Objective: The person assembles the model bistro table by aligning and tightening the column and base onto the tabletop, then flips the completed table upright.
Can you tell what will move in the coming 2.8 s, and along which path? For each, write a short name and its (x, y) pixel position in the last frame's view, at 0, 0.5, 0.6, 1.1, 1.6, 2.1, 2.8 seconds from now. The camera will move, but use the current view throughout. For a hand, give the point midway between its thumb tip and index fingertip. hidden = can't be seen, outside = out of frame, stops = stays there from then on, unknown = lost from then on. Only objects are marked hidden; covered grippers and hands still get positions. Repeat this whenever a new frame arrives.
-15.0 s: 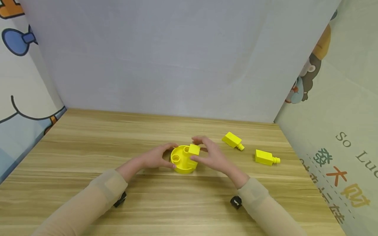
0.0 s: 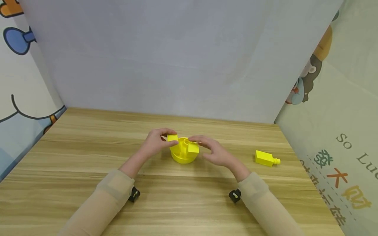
right hand: (193, 145) (187, 146) (187, 145) (187, 144) (186, 142) stops

